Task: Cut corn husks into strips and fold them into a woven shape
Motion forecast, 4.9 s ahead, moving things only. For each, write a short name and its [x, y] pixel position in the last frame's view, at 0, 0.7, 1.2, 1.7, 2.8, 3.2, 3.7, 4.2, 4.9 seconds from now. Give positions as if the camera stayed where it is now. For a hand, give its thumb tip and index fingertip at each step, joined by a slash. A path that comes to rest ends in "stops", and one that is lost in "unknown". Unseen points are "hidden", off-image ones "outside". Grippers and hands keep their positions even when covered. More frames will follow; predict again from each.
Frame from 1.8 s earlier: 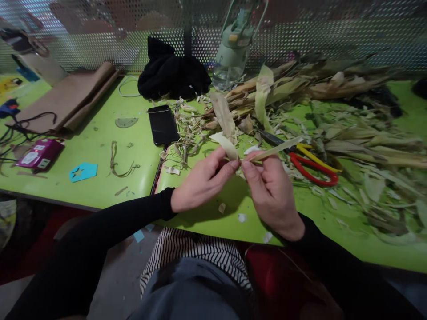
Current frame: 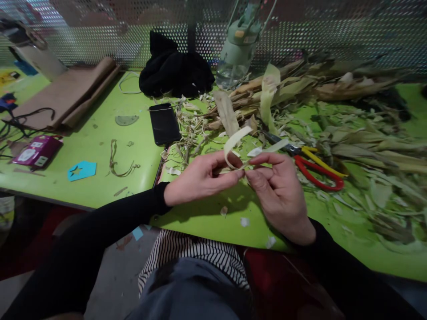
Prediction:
woven corn husk strips: [243, 167] [246, 177] [242, 160] [241, 167] [249, 183] [249, 188] [249, 184] [249, 192] [253, 201]
left hand: [252, 176]/[239, 174] [256, 188]/[243, 183] [236, 162]/[245, 160] [237, 167]/[234, 170] [245, 190]/[236, 196] [252, 196]/[243, 200] [252, 187]/[247, 196] [246, 194]/[251, 206] [248, 211]/[246, 216]
right hand: [247, 170]/[243, 173] [253, 163]/[256, 163] [233, 171]/[238, 176] [236, 178]/[244, 191] [235, 171]/[234, 171] [246, 162]/[240, 161] [244, 161]/[245, 163] [243, 161]/[246, 166] [242, 163]/[246, 167]

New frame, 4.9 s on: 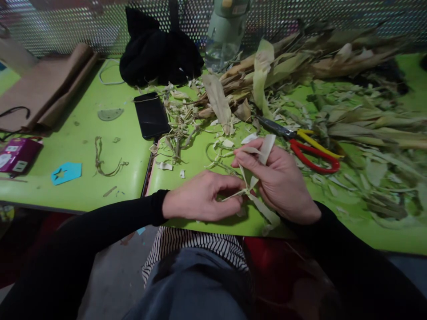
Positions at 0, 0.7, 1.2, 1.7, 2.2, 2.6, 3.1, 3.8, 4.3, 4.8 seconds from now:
woven corn husk strips: [248, 190] [238, 169] [242, 183] [229, 154] [225, 149] [227, 150] [231, 151] [231, 146] [238, 148] [226, 151]
left hand: [243, 201]/[241, 206] [248, 160]/[246, 178] [250, 179]/[251, 196] [236, 146]/[234, 163] [234, 143]/[228, 155] [229, 154]/[238, 153] [236, 155]/[240, 161] [228, 150]/[241, 150] [232, 152]/[238, 158] [236, 151]/[234, 157]
right hand: [235, 151]/[239, 156] [240, 145]/[232, 153] [238, 145]/[234, 159] [230, 158]/[231, 158] [237, 155]/[234, 165] [244, 148]/[249, 165] [238, 157]/[236, 150] [230, 162]/[233, 167] [244, 148]/[248, 161] [235, 156]/[233, 158]

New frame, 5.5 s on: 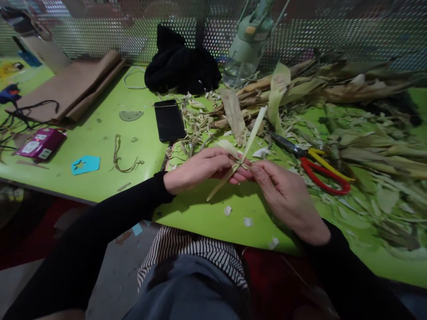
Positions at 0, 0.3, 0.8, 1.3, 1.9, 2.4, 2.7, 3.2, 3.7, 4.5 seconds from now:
woven corn husk strips: [239, 164] [244, 155] [235, 161] [246, 161] [246, 166] [244, 165] [244, 164] [246, 168] [242, 169] [243, 164]
left hand: [236, 163]/[247, 170] [242, 161]/[258, 158] [240, 159]/[242, 163] [246, 161]/[245, 174] [242, 165]/[241, 173] [239, 166]/[233, 179] [244, 169]/[240, 177] [244, 180]/[245, 187] [247, 177]/[241, 183] [243, 168]/[248, 171]
right hand: [250, 168]/[247, 176] [241, 175]/[242, 177] [239, 176]/[234, 173] [243, 172]/[245, 182] [237, 183]/[253, 200] [233, 183]/[248, 200] [244, 171]/[248, 173] [247, 169]/[245, 169] [248, 171]/[243, 164] [281, 157]/[275, 165]

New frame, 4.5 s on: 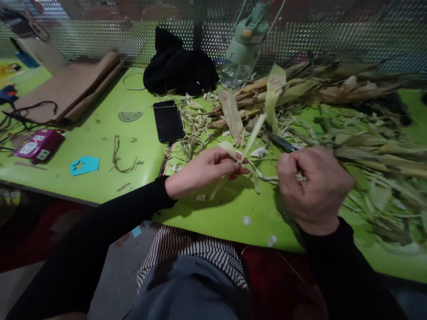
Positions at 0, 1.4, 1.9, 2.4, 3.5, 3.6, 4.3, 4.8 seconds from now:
left hand: [241, 166]/[245, 170] [241, 171]/[243, 171] [245, 160]/[247, 157] [245, 161]/[245, 165] [239, 156]/[236, 154] [242, 163]/[237, 160] [252, 168]/[242, 169] [246, 158]/[242, 160]
right hand: [277, 156]/[271, 163] [236, 170]/[236, 152] [239, 176]/[239, 180] [245, 173]/[246, 178] [244, 174]/[233, 172] [245, 173]/[235, 171] [246, 166]/[257, 151] [247, 166]/[245, 165]

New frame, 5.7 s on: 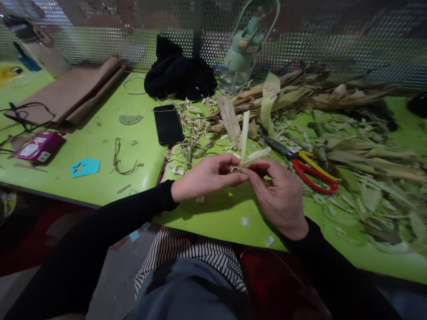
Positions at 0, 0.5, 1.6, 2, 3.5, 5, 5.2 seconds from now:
woven corn husk strips: [240, 166] [242, 161] [245, 172] [242, 175] [242, 175] [244, 173] [243, 171]
left hand: [250, 177]/[243, 175] [248, 163]/[242, 164] [244, 165]/[236, 182] [241, 172]/[231, 186] [238, 171]/[238, 179] [246, 178]/[249, 180] [247, 178]/[252, 179]
right hand: [244, 169]/[244, 169] [246, 164]/[238, 168] [239, 172]/[246, 160] [249, 171]/[245, 162] [248, 173]/[246, 178] [247, 171]/[242, 169] [250, 175]/[243, 174]

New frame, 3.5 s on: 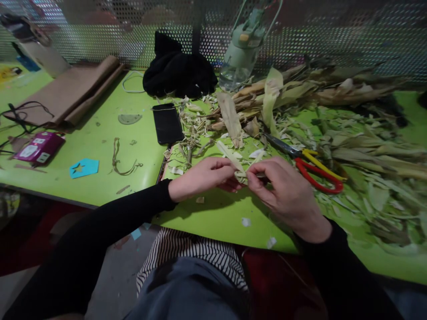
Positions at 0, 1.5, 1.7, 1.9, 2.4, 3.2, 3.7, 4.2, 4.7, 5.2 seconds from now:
woven corn husk strips: [243, 175] [244, 173] [243, 171] [246, 167] [246, 176] [242, 174] [241, 175] [236, 164] [255, 187] [259, 196]
left hand: [238, 170]/[239, 179] [247, 178]/[250, 180] [247, 178]/[253, 178] [248, 167]/[255, 168] [244, 183]/[246, 186] [250, 181]/[250, 176] [250, 181]/[246, 180] [242, 175]/[233, 176] [251, 195]/[239, 198] [262, 210]/[240, 209]
right hand: [249, 172]/[247, 178] [248, 171]/[243, 169] [251, 175]/[244, 174] [259, 164]/[258, 167] [240, 170]/[239, 163] [251, 163]/[232, 167] [254, 165]/[247, 180] [253, 175]/[257, 185] [248, 171]/[248, 171] [251, 170]/[252, 173]

